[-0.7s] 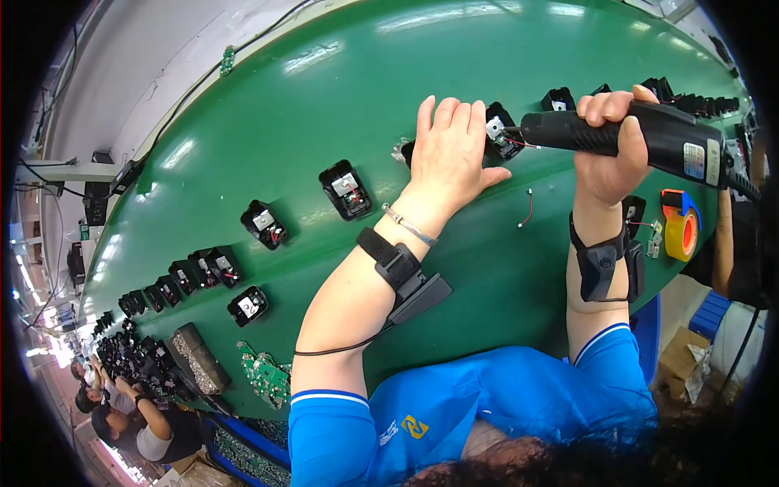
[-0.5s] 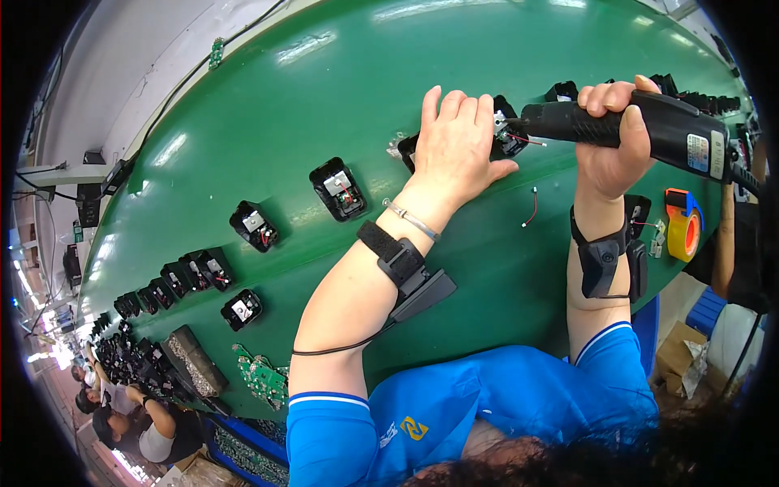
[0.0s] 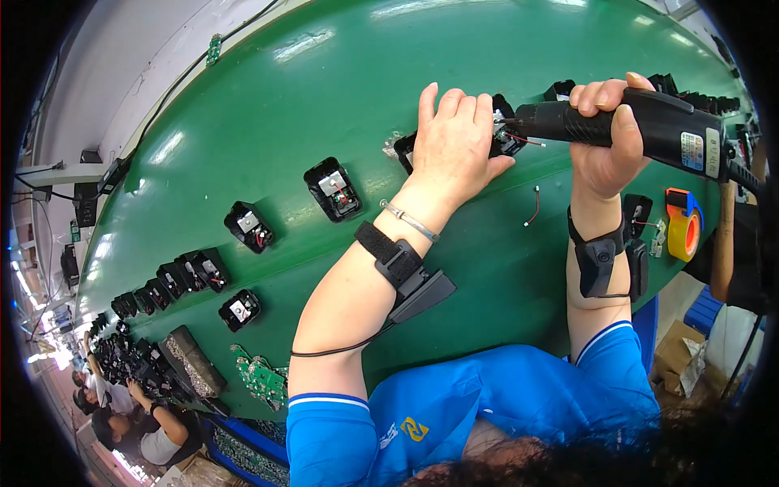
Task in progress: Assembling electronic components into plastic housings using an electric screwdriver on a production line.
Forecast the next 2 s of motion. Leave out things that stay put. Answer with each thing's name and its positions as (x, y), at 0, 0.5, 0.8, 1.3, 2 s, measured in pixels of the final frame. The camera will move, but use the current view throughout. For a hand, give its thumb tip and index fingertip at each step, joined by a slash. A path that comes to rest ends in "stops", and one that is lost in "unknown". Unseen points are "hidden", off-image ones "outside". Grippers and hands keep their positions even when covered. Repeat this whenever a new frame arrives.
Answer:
black electric screwdriver: (627, 127) (622, 130) (608, 130) (633, 151) (617, 309)
left hand: (503, 157)/(490, 100) (503, 159)/(487, 102) (500, 160)/(482, 105) (490, 162)/(471, 102) (375, 340)/(368, 333)
right hand: (625, 116)/(629, 72) (620, 119)/(625, 74) (594, 116)/(607, 85) (643, 146)/(648, 100) (653, 324)/(653, 256)

